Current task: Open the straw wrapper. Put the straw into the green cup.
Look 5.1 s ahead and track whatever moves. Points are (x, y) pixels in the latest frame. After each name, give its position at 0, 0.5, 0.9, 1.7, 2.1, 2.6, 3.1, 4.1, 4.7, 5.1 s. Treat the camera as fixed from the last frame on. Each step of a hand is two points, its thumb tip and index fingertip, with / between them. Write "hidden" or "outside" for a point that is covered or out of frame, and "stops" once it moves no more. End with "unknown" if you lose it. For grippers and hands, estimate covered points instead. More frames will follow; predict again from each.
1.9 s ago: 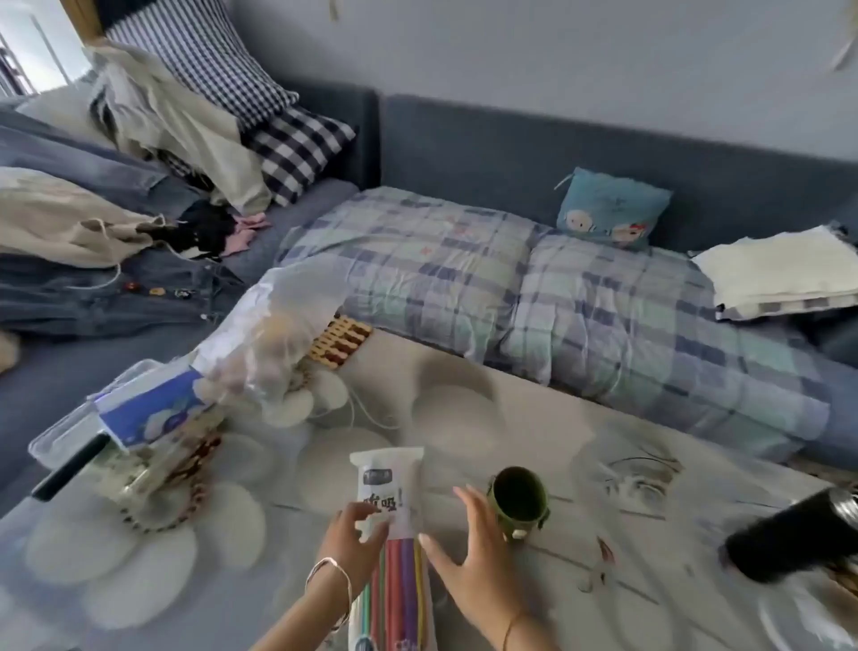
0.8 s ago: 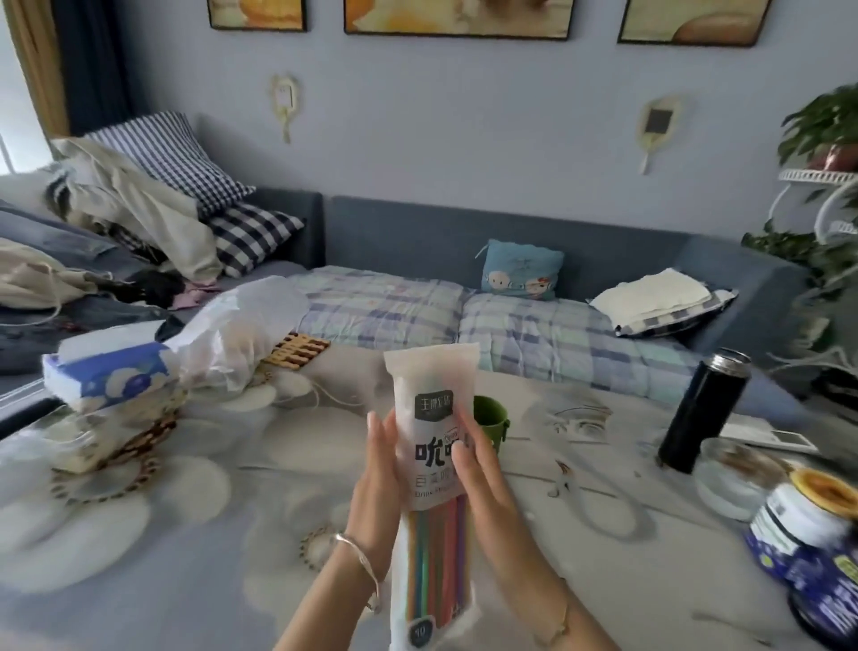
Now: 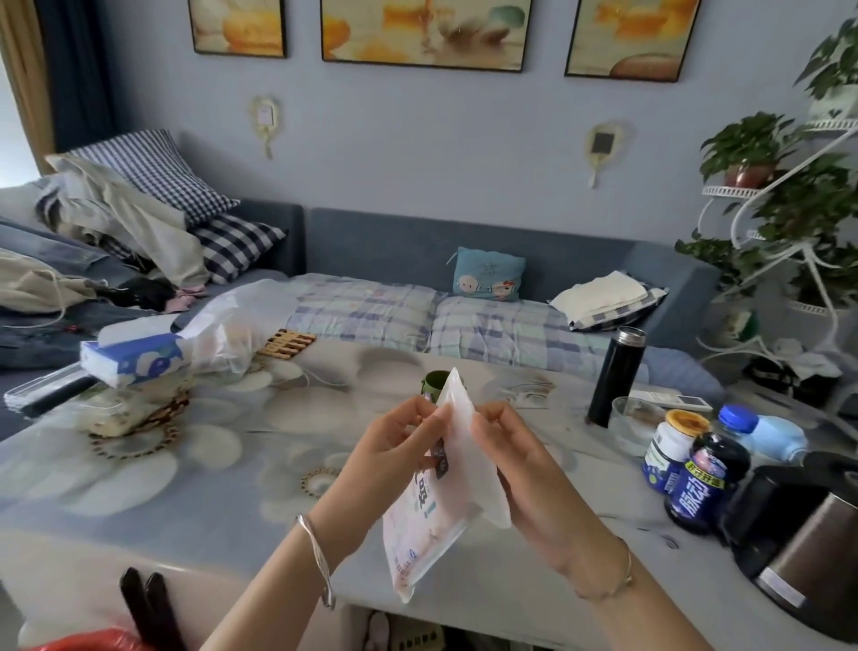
plastic straw packet: (440, 494) (409, 475) (400, 474) (392, 478) (403, 475) (418, 378) (344, 392) (329, 393) (367, 424) (345, 382)
green cup with charms: (434, 384) (434, 384) (434, 384) (434, 384) (434, 384) (434, 384) (434, 384) (442, 396) (486, 466) (487, 468)
left hand: (454, 410)/(451, 438) (432, 377)/(421, 411) (405, 380)/(407, 408) (397, 388)/(403, 418) (388, 379)/(387, 408) (410, 362)/(421, 398) (387, 337)/(440, 358) (377, 387)/(380, 381) (418, 421)/(423, 416) (423, 405)/(410, 391)
right hand: (471, 414)/(462, 436) (432, 402)/(406, 388) (413, 402)/(390, 387) (401, 400)/(375, 388) (432, 380)/(416, 394) (436, 316)/(445, 326) (409, 366)/(410, 362) (426, 386)/(459, 359) (466, 463)/(500, 420) (482, 396)/(472, 385)

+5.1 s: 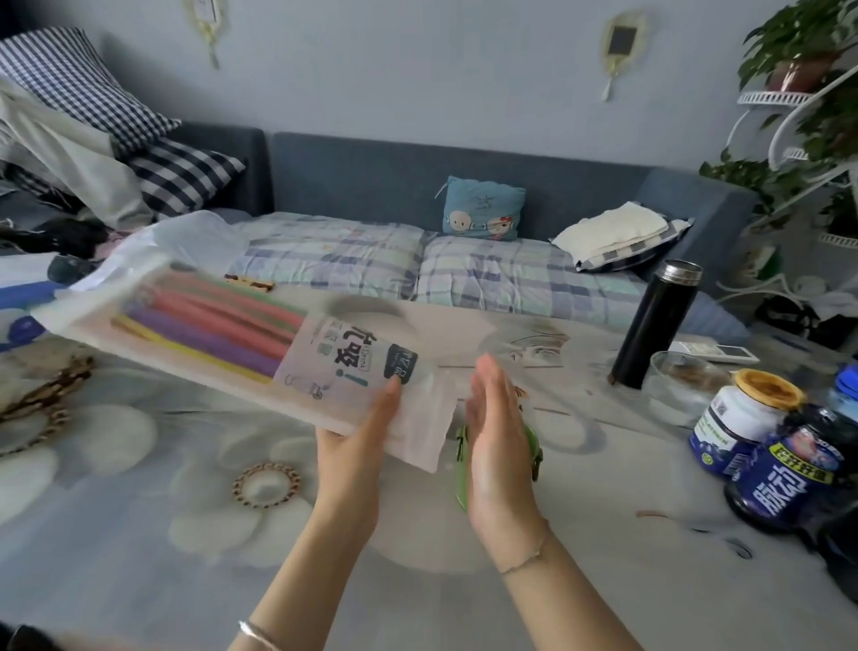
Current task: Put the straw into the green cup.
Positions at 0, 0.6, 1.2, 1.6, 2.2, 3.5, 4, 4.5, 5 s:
plastic straw packet: (261, 352) (270, 300) (282, 416) (319, 418) (318, 426) (329, 416) (315, 411) (348, 424) (359, 430)
bunch of blue, orange and green straws: hidden hidden (446, 383) (487, 382) (683, 342) (570, 362) stops
bunch of yellow, orange and pink straws: hidden hidden hidden hidden hidden hidden (480, 398) (509, 396) (623, 384)
left hand: (396, 382)/(378, 358) (403, 368)/(391, 345) (346, 374)/(369, 375) (375, 380)/(385, 389) (382, 384)/(394, 380) (399, 385)/(404, 377) (391, 385)/(399, 376) (410, 391)/(425, 387) (421, 398)/(431, 395)
right hand: (488, 365)/(472, 346) (460, 362)/(426, 358) (482, 362)/(486, 376) (507, 353)/(493, 374) (629, 301)/(594, 334) (599, 357)/(619, 354) (488, 385)/(491, 402) (510, 368)/(502, 383) (519, 361)/(505, 383)

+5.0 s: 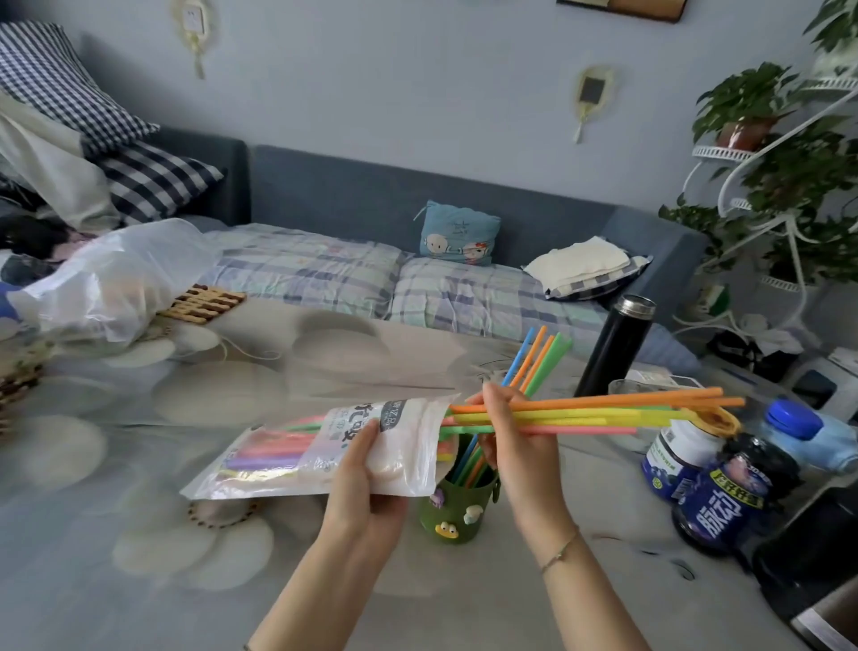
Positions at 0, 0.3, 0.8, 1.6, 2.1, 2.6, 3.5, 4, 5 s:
plastic straw packet: (326, 450) (288, 448) (263, 445) (282, 442) (300, 443) (279, 445) (270, 451) (275, 446) (261, 388)
bunch of yellow, orange and pink straws: (576, 412) (644, 353) (538, 355) (524, 395) (524, 395) (524, 395) (524, 395) (524, 395) hidden
bunch of green and pink straws: hidden hidden hidden hidden hidden (466, 425) (527, 376) (516, 393) (516, 393)
left hand: (389, 419)/(400, 416) (361, 414)/(366, 411) (342, 411)/(347, 411) (359, 413)/(364, 413) (379, 418)/(389, 412) (351, 412)/(363, 408) (347, 415)/(348, 412) (349, 415)/(359, 413) (374, 410)/(367, 393)
right hand: (485, 386)/(471, 407) (589, 324)/(572, 360) (494, 355)/(510, 395) (531, 375)/(577, 367) (452, 416)/(453, 430) (487, 399)/(482, 404) (505, 349)/(525, 392) (484, 407)/(502, 423) (451, 428)/(423, 437)

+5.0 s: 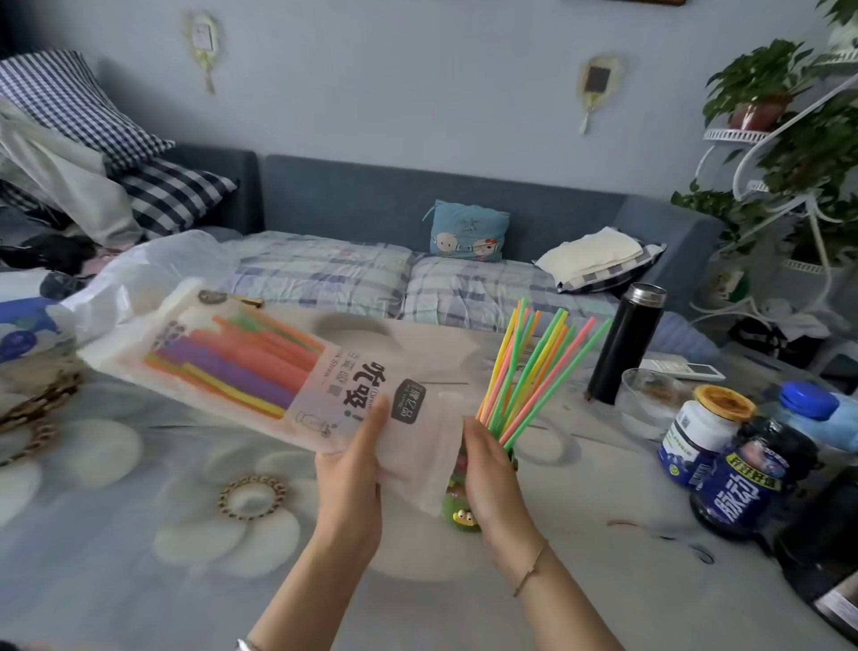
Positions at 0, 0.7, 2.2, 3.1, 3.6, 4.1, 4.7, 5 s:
plastic straw packet: (282, 385) (289, 436) (260, 426) (283, 433) (281, 435) (283, 435) (265, 437) (245, 407)
bunch of green, orange and pink straws: hidden (449, 414) (632, 273) (509, 388) (496, 390) stops
left hand: (388, 403)/(381, 387) (360, 402)/(369, 398) (339, 404)/(345, 401) (357, 408)/(364, 402) (357, 409)/(364, 406) (359, 410)/(363, 411) (345, 402)/(348, 398) (342, 394)/(336, 384)
right hand: (462, 419)/(435, 428) (458, 401)/(454, 395) (620, 233)/(602, 276) (490, 343)/(527, 373) (516, 315)/(541, 292) (503, 292)/(509, 253) (559, 321)/(529, 321) (487, 413)/(460, 403)

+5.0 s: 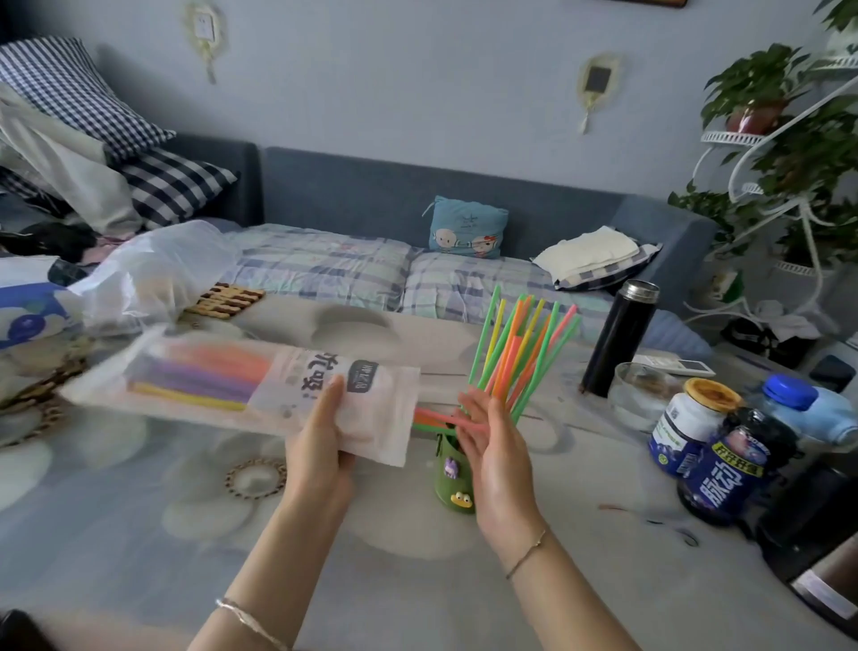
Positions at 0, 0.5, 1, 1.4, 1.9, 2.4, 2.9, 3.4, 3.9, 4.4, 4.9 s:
plastic straw packet: (255, 389) (277, 350) (231, 411) (267, 419) (279, 423) (284, 420) (279, 417) (278, 417) (277, 419) (283, 419) (248, 341)
bunch of pink and orange straws: hidden hidden (424, 391) (460, 389) (542, 338) (577, 306) (496, 342) (498, 361) (483, 368) stops
left hand: (347, 378)/(341, 370) (379, 377)/(371, 368) (313, 371)/(321, 370) (335, 378)/(343, 376) (351, 386)/(362, 384) (351, 394)/(360, 394) (351, 391)/(358, 389) (350, 392)/(358, 391) (353, 392)/(359, 387) (356, 393)/(361, 391) (375, 374)/(369, 365)
right hand: (485, 398)/(459, 389) (453, 407)/(436, 404) (505, 359)/(501, 383) (497, 353)/(487, 364) (534, 306)/(517, 334) (560, 274)/(560, 319) (465, 341)/(502, 363) (471, 336)/(496, 350) (498, 299)/(555, 223) (524, 271)/(535, 238) (443, 400)/(406, 392)

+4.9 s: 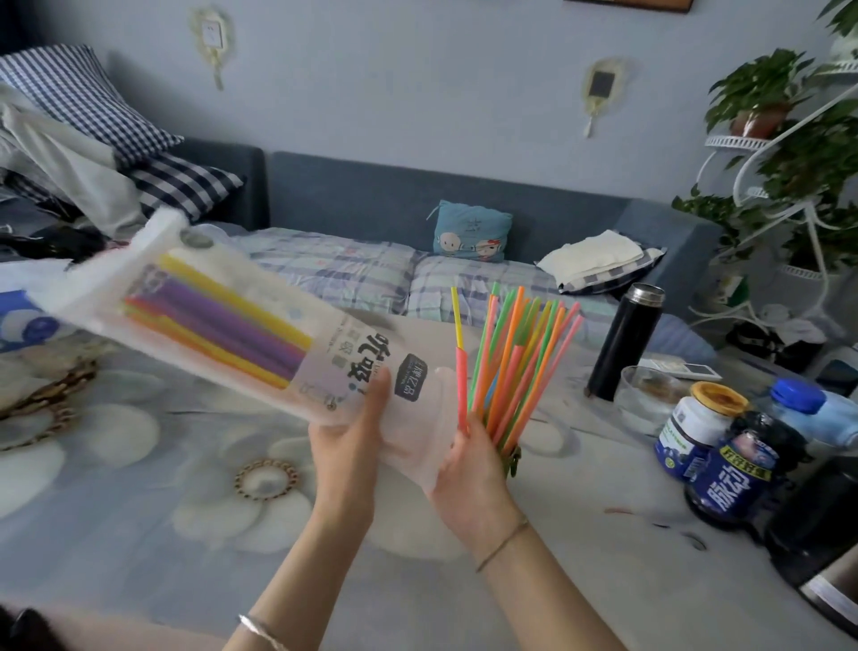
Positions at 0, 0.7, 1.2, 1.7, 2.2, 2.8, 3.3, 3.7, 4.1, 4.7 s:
plastic straw packet: (261, 342) (235, 399) (287, 425) (312, 437) (256, 436) (257, 431) (259, 434) (242, 431) (243, 430) (258, 423)
bunch of yellow, red and blue straws: hidden (427, 400) (476, 378) (499, 362) (618, 295) (514, 370) hidden hidden hidden hidden
large bundle of multicolored straws: hidden hidden hidden hidden hidden hidden (497, 367) (484, 361) (515, 377) (510, 377)
left hand: (385, 375)/(379, 366) (321, 367)/(324, 364) (363, 390)/(368, 393) (369, 395)/(379, 395) (336, 393)/(336, 394) (339, 393)/(336, 391) (341, 392)/(342, 395) (322, 387)/(325, 389) (324, 390)/(325, 395) (341, 390)/(342, 389)
right hand: (451, 402)/(414, 394) (453, 373)/(453, 403) (446, 350)/(440, 366) (490, 329)/(472, 358) (622, 237)/(595, 284) (490, 344)/(517, 341) (441, 383)/(546, 326) (454, 377)/(506, 340) (477, 371)/(499, 358) (546, 368)/(541, 355)

